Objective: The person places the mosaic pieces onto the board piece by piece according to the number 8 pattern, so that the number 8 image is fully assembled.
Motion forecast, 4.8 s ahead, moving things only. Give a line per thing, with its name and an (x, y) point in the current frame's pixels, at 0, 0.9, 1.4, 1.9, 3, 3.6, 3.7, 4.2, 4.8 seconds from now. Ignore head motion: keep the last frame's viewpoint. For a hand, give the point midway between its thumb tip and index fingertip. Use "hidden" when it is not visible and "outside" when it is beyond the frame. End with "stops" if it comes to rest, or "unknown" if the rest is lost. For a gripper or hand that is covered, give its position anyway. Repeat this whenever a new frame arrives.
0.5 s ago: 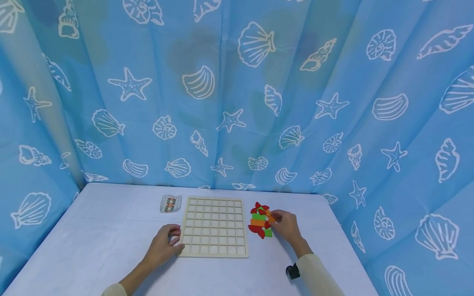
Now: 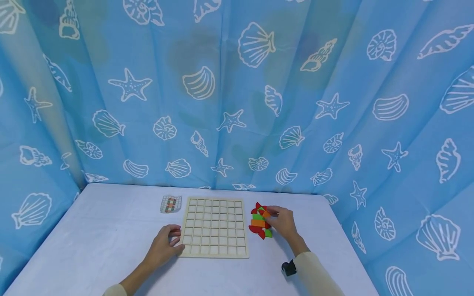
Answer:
orange square tile: (266, 215) (224, 206) (217, 208) stops
right hand: (268, 211) (226, 202) (220, 204) (219, 205) (245, 199) (264, 209) stops

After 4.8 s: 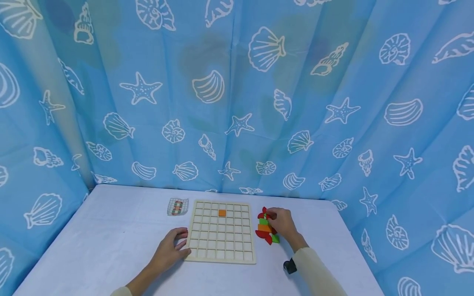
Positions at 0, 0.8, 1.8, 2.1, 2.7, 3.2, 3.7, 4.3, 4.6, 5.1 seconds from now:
red quarter-circle tile: (269, 215) (239, 209) (230, 212) stops
green square tile: hidden (268, 215) (268, 215) (268, 215) (268, 215) (267, 215) (269, 216) (267, 215) (260, 212) (238, 217)
right hand: (269, 213) (240, 205) (231, 208) (232, 209) (264, 208) (268, 211) (269, 213) (267, 211) (259, 208) (239, 213)

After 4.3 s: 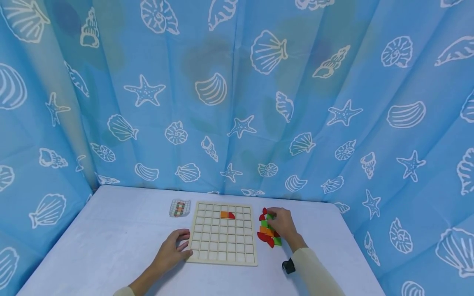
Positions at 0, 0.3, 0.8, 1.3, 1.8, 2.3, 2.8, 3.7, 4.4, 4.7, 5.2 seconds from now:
green square tile: (269, 217) (261, 214) (240, 219) (231, 221) stops
red quarter-circle tile: (274, 214) (274, 214) (274, 214) (274, 214) (274, 214) (274, 214) (275, 214) (275, 213) (274, 213) (267, 211) (243, 219)
right hand: (269, 213) (261, 210) (241, 214) (232, 217) (231, 216) (233, 217) (262, 208) (274, 211) (272, 210) (264, 208) (244, 215)

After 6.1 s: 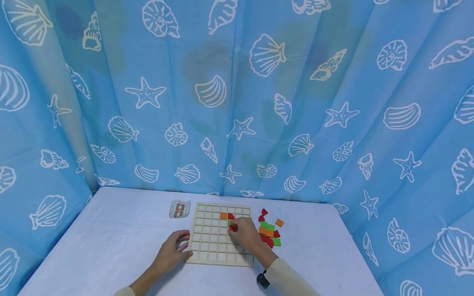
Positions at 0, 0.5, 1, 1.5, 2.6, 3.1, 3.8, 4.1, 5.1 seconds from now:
orange square tile: (279, 222) (279, 222) (279, 222) (279, 222) (279, 222) (280, 222) (281, 221) (280, 221) (236, 223)
right hand: (232, 224) (233, 222) (233, 226) (231, 225) (233, 224) (265, 216) (280, 218) (279, 218) (237, 219)

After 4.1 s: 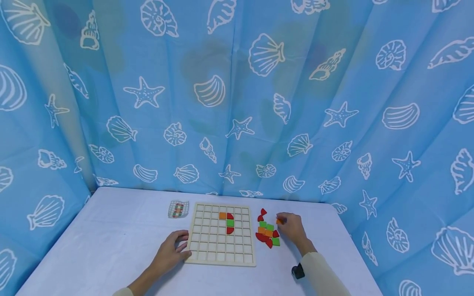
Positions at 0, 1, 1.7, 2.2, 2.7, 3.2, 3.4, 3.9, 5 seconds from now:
orange square tile: (279, 221) (235, 223) (222, 230) stops
right hand: (278, 218) (236, 219) (223, 224) (223, 224) (225, 223) (258, 207) stops

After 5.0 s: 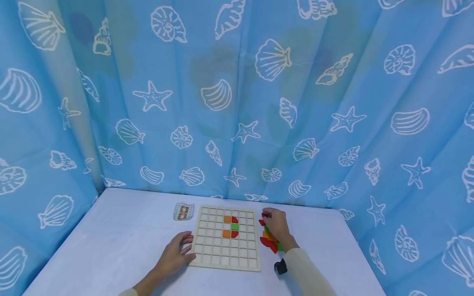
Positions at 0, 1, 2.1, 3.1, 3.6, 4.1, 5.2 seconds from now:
red quarter-circle tile: (265, 215) (224, 228) (218, 231) stops
green square tile: (275, 232) (275, 232) (275, 232) (275, 232) (276, 231) (278, 230) (263, 223)
right hand: (265, 211) (226, 224) (221, 225) (263, 223) (274, 227) (276, 225) (264, 219)

